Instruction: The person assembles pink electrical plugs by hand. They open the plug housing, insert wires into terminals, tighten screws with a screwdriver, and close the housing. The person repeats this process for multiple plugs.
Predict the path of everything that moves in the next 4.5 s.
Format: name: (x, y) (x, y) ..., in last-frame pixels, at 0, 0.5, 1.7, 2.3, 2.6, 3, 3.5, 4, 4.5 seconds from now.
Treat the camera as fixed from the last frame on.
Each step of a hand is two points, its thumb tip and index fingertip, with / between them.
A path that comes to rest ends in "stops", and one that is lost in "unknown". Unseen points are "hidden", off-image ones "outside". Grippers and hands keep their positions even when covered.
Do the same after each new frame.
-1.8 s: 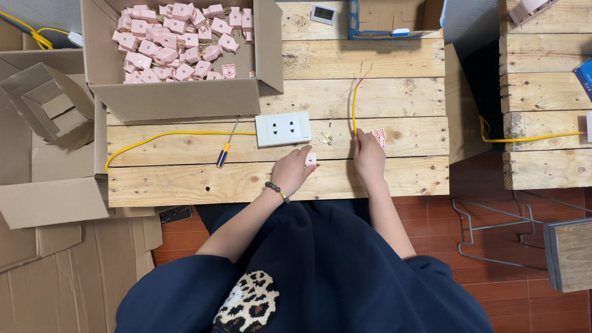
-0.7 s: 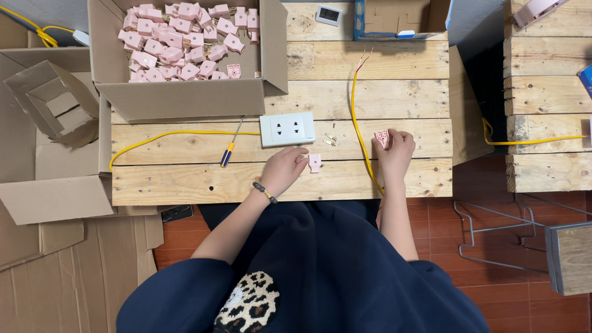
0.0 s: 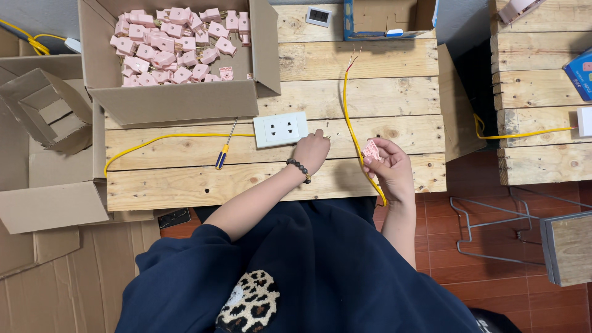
pink plug base half: (371, 151) (372, 152) (331, 173) (348, 162) (370, 152) (370, 147) (357, 146) (333, 159) (331, 159)
brass plug pin: hidden hidden (319, 168) (343, 159) (365, 147) (364, 143) (352, 139) (328, 152) (326, 153)
brass plug pin: (320, 136) (320, 136) (320, 136) (320, 136) (320, 136) (318, 135) (314, 134) (317, 157) (322, 160)
left hand: (320, 146)/(321, 145) (321, 140)/(320, 146) (303, 168)/(308, 172) (300, 142)/(306, 128) (311, 132)/(314, 128) (318, 132)/(318, 133) (310, 136)/(312, 134) (303, 159)/(313, 161) (307, 162)/(308, 162)
right hand: (365, 160)/(372, 142) (364, 163)/(369, 136) (325, 180)/(322, 158) (349, 160)/(346, 147) (374, 150)/(371, 137) (375, 150)/(373, 134) (356, 157)/(359, 129) (329, 174)/(331, 143) (327, 174)/(329, 145)

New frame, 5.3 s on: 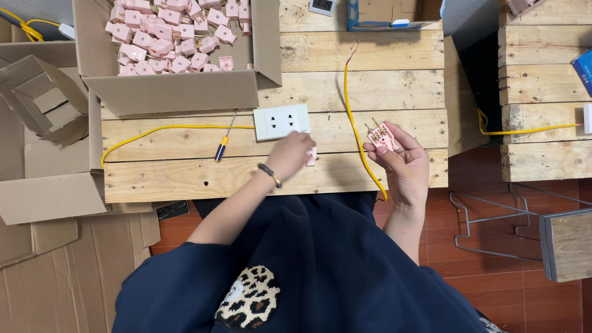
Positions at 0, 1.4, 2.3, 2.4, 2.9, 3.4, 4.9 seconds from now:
pink plug cover half: (312, 155) (346, 140) (382, 132) (381, 131) (372, 131) (359, 136) (386, 132)
pink plug base half: (383, 139) (347, 142) (382, 133) (381, 132) (372, 132) (361, 138) (387, 133)
brass plug pin: (376, 126) hidden (387, 116) (386, 115) (377, 115) hidden (391, 115)
brass plug pin: (370, 130) hidden (380, 115) (379, 114) (369, 114) hidden (383, 114)
small screw: (329, 117) hidden hidden hidden (353, 127) (360, 137) (387, 134)
left hand: (307, 154)/(311, 145) (346, 154)/(347, 136) (327, 117)/(326, 116) (328, 117)/(327, 118) (348, 128)/(348, 125) (354, 141)/(354, 140) (335, 129)/(336, 128)
right hand: (377, 151)/(385, 127) (357, 148)/(354, 128) (382, 139)/(386, 125) (381, 140)/(385, 126) (372, 142)/(378, 129) (359, 144)/(367, 129) (384, 142)/(391, 128)

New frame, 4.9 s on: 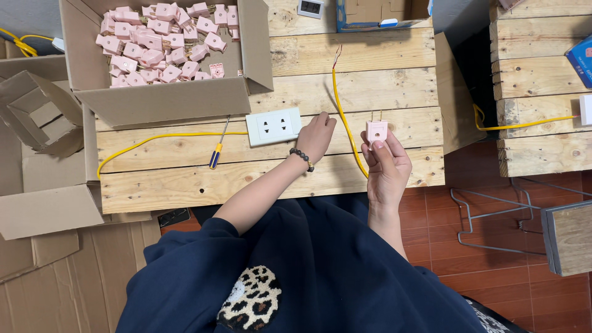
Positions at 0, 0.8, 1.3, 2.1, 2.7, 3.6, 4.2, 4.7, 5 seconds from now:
pink plug cover half: (377, 132) (357, 136) (346, 139) (319, 131) (304, 122) (315, 124) (321, 121) (311, 127) (312, 123)
pink plug base half: (377, 134) (357, 138) (347, 140) (319, 133) (305, 124) (317, 125) (322, 121) (313, 127) (314, 124)
brass plug pin: (381, 116) (358, 120) (348, 121) (323, 114) (309, 102) (323, 107) (329, 104) (318, 110) (319, 109)
brass plug pin: (372, 116) (349, 121) (340, 122) (315, 114) (299, 101) (313, 105) (320, 102) (308, 108) (309, 107)
small screw: (377, 135) (358, 139) (348, 141) (319, 134) (304, 125) (314, 130) (319, 125) (309, 131) (312, 130)
yellow and blue screwdriver: (218, 148) (218, 148) (218, 148) (218, 148) (184, 191) (255, 175) (263, 161) (278, 149) (273, 164)
left hand: (328, 131)/(329, 130) (342, 132)/(347, 130) (336, 141)/(343, 133) (237, 147)/(226, 133) (161, 185)/(176, 180) (258, 173)/(247, 172) (272, 163)/(249, 151) (270, 150)/(254, 114) (277, 172)/(313, 152)
right hand: (375, 143)/(382, 128) (361, 142)/(363, 132) (349, 144)/(352, 133) (315, 142)/(316, 136) (298, 132)/(301, 128) (307, 136)/(313, 130) (313, 131)/(319, 126) (303, 138)/(312, 130) (304, 136)/(311, 129)

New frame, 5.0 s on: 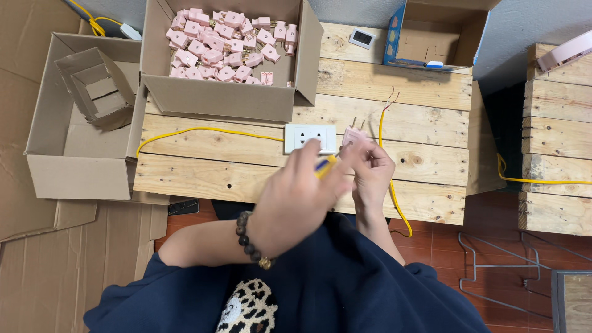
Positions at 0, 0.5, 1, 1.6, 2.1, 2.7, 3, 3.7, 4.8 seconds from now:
pink plug cover half: (353, 137) (361, 139) (366, 140) (363, 140) (364, 141) (371, 141) (368, 140) (366, 142) (351, 143)
pink plug base half: (355, 138) (363, 140) (368, 141) (365, 141) (366, 142) (373, 142) (370, 141) (367, 143) (351, 144)
brass plug pin: (363, 125) (370, 124) (375, 125) (372, 125) (372, 127) (382, 127) (378, 126) (376, 127) (355, 128)
brass plug pin: (353, 122) (362, 122) (368, 122) (364, 122) (365, 125) (373, 124) (369, 123) (367, 124) (347, 128)
small screw: (353, 143) (358, 142) (362, 142) (361, 144) (362, 145) (368, 145) (365, 144) (364, 146) (350, 146)
yellow and blue screwdriver: (327, 164) (317, 159) (323, 158) (343, 174) (342, 160) (322, 159) (342, 159) (342, 168) (274, 158)
left hand: (333, 171)/(374, 159) (352, 164)/(345, 119) (314, 153)/(345, 116) (355, 174)/(397, 169) (355, 177)/(397, 166) (331, 156)/(356, 122) (333, 158)/(384, 145) (348, 170)/(392, 162) (280, 183)/(294, 180)
right hand: (344, 148)/(351, 142) (352, 148)/(359, 143) (355, 146)/(362, 143) (354, 149)/(360, 144) (353, 150)/(358, 147) (363, 148)/(369, 144) (366, 144)/(368, 141) (360, 146)/(366, 144) (347, 154)/(351, 147)

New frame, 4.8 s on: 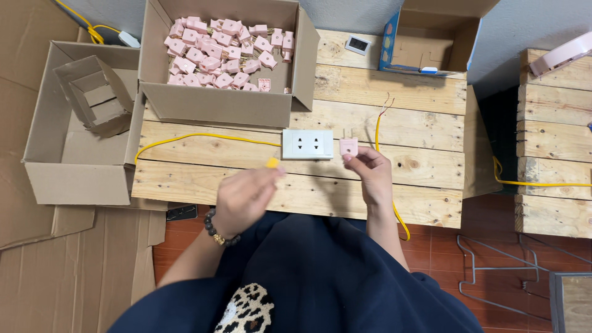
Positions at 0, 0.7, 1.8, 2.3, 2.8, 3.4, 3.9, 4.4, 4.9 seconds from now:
pink plug cover half: (349, 148) (341, 154) (417, 111) (417, 43) hidden hidden hidden hidden hidden
pink plug base half: (349, 149) (342, 155) (418, 112) (417, 44) hidden hidden hidden hidden hidden
brass plug pin: (352, 133) (355, 146) (434, 105) hidden hidden hidden hidden hidden hidden
brass plug pin: (344, 133) (349, 142) (430, 98) hidden hidden hidden hidden hidden hidden
yellow and blue screwdriver: (273, 164) (243, 135) stops
left hand: (279, 188)/(293, 185) (282, 164)/(278, 143) (339, 179)/(340, 167) (338, 178)/(341, 169) (340, 175)/(342, 169) (338, 177)/(340, 168) (244, 44)/(242, 39) (235, 55)/(230, 49) (305, 124)/(317, 96)
right hand: (345, 158)/(349, 151) (334, 160)/(340, 155) (412, 114)/(417, 112) (413, 38)/(418, 36) (388, 58)/(391, 55) (416, 71)/(415, 71) (338, 181)/(335, 178) (340, 177)/(338, 175) (339, 168)/(329, 161)

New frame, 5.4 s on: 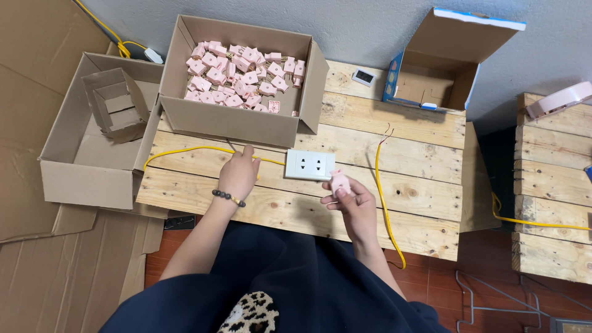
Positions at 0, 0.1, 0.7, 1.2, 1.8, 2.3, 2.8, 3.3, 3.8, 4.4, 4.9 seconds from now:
yellow and blue screwdriver: (231, 144) (231, 144) (245, 187) (296, 216) (314, 198) (322, 188) (335, 179) (332, 174) (326, 178) (330, 183) (327, 184)
pink two-pin plug: (340, 183) (340, 179) (355, 160) (354, 171) (357, 172) (362, 168) (378, 166) (384, 169) (383, 173) (387, 175) (376, 176)
left hand: (260, 159)/(254, 154) (259, 168)/(251, 158) (250, 191)/(254, 182) (299, 235)/(301, 218) (315, 220)/(318, 209) (327, 207)/(319, 188) (316, 189)/(330, 190) (339, 188)/(328, 166) (322, 174)/(318, 177) (334, 197)/(338, 163) (314, 181)/(330, 185)
right hand: (337, 190)/(335, 176) (340, 187)/(336, 174) (365, 171)/(348, 156) (366, 181)/(349, 170) (368, 183)/(352, 170) (368, 181)/(360, 166) (382, 177)/(382, 162) (380, 181)/(387, 165) (383, 186)/(388, 170) (384, 188)/(391, 172) (375, 185)/(382, 170)

